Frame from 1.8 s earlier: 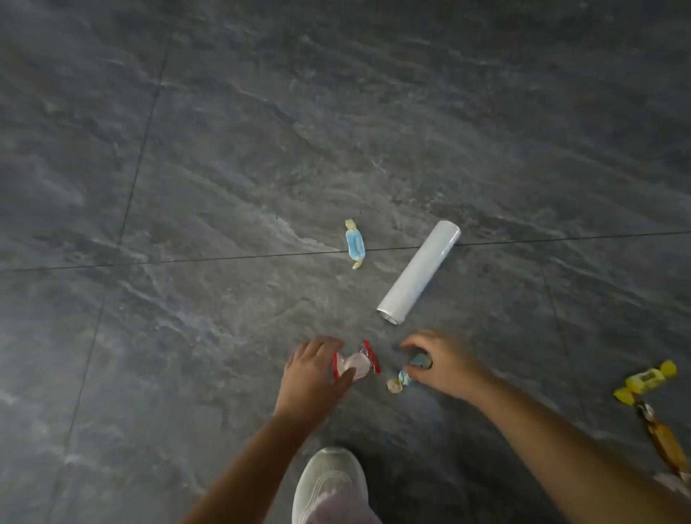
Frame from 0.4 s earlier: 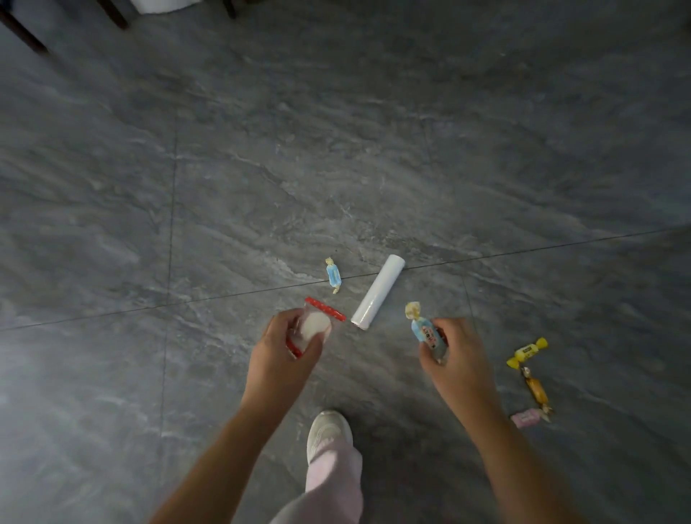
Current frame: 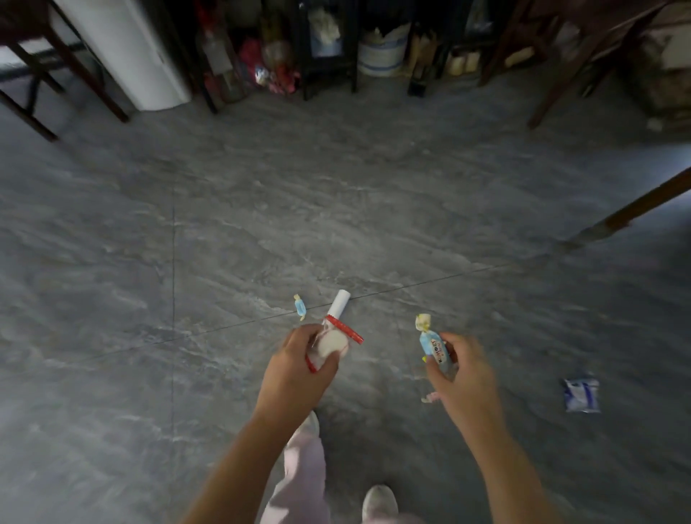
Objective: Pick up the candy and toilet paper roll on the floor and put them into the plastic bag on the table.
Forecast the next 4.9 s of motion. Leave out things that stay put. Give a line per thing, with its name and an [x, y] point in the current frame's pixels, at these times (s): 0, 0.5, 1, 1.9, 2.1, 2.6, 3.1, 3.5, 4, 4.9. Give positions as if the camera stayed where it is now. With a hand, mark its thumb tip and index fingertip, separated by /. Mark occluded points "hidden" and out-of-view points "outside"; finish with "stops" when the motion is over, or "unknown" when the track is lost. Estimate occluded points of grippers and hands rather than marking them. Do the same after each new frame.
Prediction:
round white candy in red-edged clear wrapper: [333, 344] [459, 338] outside outside outside outside hidden hidden hidden outside
blue candy with pale yellow ends: [433, 346] outside outside outside outside hidden hidden hidden hidden outside
left hand: [334, 350]/[327, 328] [453, 356]/[446, 313] outside outside outside outside unknown
right hand: [426, 358]/[430, 336] outside outside outside outside outside unknown

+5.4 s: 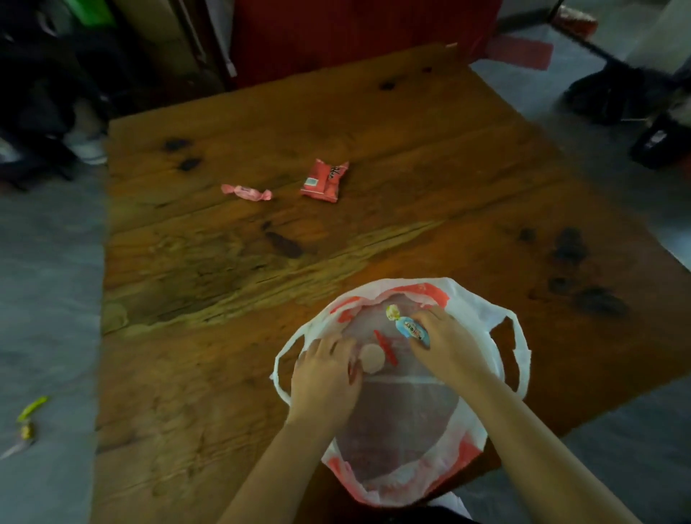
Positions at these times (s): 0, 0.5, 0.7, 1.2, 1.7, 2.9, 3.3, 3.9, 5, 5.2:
blue candy with pale yellow ends: [411, 330] [412, 355] [422, 372] hidden hidden hidden hidden hidden hidden hidden
left hand: [359, 353]/[357, 335] [310, 467]/[294, 457] outside outside outside outside outside outside outside outside
right hand: [407, 334]/[411, 307] [394, 353]/[386, 325] [320, 421]/[307, 390] outside outside outside outside outside outside outside

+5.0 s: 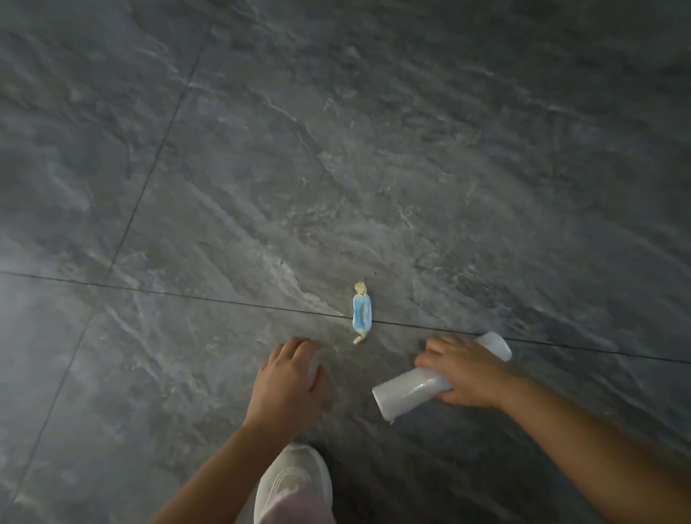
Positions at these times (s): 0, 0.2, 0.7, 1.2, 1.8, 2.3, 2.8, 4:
blue candy with pale yellow ends: [362, 313] [362, 313] [369, 309] [345, 344] [373, 297] hidden hidden hidden
white paper roll: [442, 377] [473, 375] [512, 381] [460, 371] [572, 362] hidden hidden hidden
left hand: [322, 366]/[320, 346] [347, 348]/[341, 324] [380, 322]/[360, 295] [352, 356]/[347, 324] [382, 322]/[398, 263] unknown
right hand: [431, 385]/[414, 361] [456, 389]/[450, 356] [487, 383]/[501, 357] [438, 372]/[452, 350] [529, 359]/[560, 326] unknown

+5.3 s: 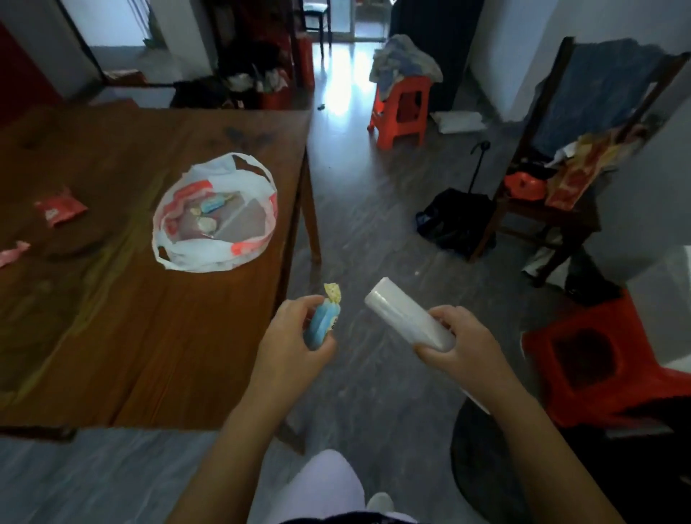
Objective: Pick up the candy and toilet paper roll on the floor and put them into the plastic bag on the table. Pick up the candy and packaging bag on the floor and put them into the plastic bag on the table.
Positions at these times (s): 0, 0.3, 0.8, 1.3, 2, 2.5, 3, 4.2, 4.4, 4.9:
blue candy with pale yellow ends: [322, 323] [274, 241] [189, 204] [182, 243] [214, 222] [227, 221] [227, 221] hidden hidden hidden
white paper roll: [432, 337] [369, 245] [260, 176] [242, 205] [242, 201] [242, 201] [242, 201] hidden hidden hidden
left hand: [336, 332]/[328, 297] [286, 238]/[273, 214] [201, 188]/[173, 176] [190, 220]/[159, 217] [221, 202]/[195, 199] [223, 205]/[202, 206] [255, 314]/[243, 338] unknown
right hand: [414, 346]/[423, 316] [356, 255]/[360, 234] [255, 182]/[242, 166] [244, 208]/[219, 213] [226, 186]/[199, 184] [236, 183]/[215, 178] [225, 279]/[209, 292] unknown

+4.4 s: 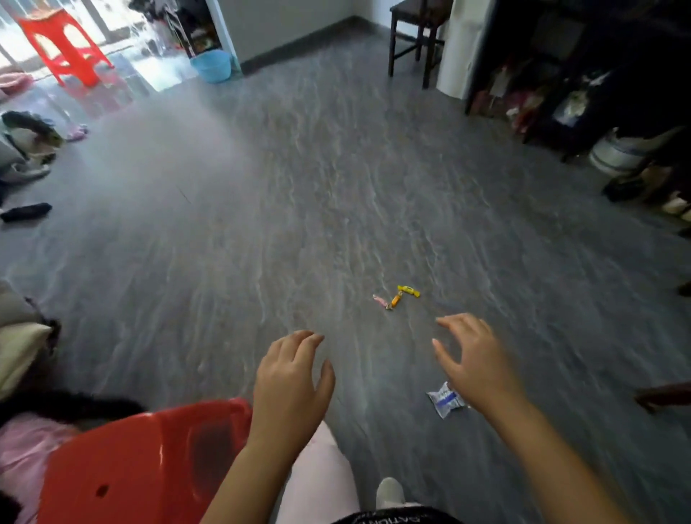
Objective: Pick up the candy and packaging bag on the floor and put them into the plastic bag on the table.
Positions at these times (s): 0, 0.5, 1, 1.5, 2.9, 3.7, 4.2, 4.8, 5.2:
yellow wrapped candy: [408, 291] [408, 291] [408, 291] [408, 291] [410, 291] [390, 264] [413, 233] [471, 208] [490, 206]
orange-gold wrapped candy: [396, 299] [396, 299] [396, 299] [396, 299] [433, 312] [419, 301] [435, 258] [518, 260] [519, 282]
left hand: [327, 361]/[321, 343] [345, 189]/[347, 188] [369, 216]/[370, 216] [371, 255]/[370, 255] [405, 294]/[406, 288] [390, 265]/[391, 263] [413, 233]/[415, 233] [473, 206]/[474, 207] [485, 203]/[493, 204]
right hand: [436, 342]/[439, 328] [408, 226]/[417, 227] [412, 244]/[417, 245] [397, 285]/[401, 286] [430, 312]/[433, 309] [415, 301]/[419, 297] [431, 257]/[436, 253] [510, 257]/[519, 251] [511, 280]/[524, 272]

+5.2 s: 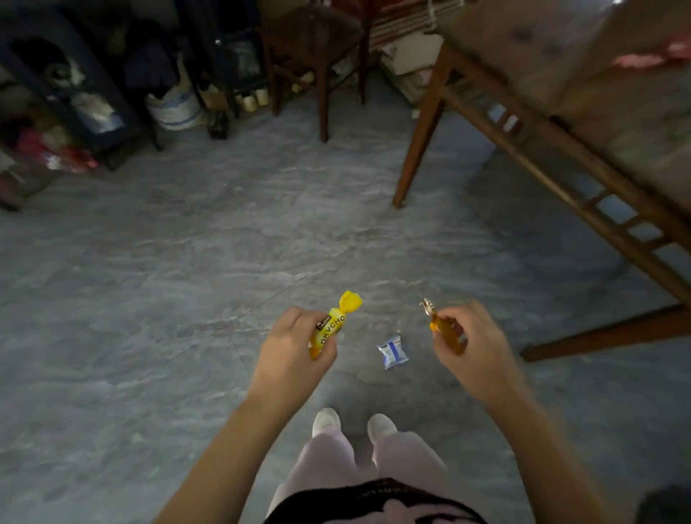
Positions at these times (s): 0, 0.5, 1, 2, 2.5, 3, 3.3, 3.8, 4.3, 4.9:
yellow wrapped candy: [329, 325] [595, 426] outside outside outside outside outside outside outside hidden
orange-gold wrapped candy: [446, 333] outside outside outside outside outside outside outside outside hidden
left hand: [333, 335]/[329, 321] [570, 429]/[568, 417] outside outside outside outside outside outside outside outside
right hand: [437, 337]/[435, 322] [657, 511]/[678, 503] outside outside outside outside outside outside outside outside

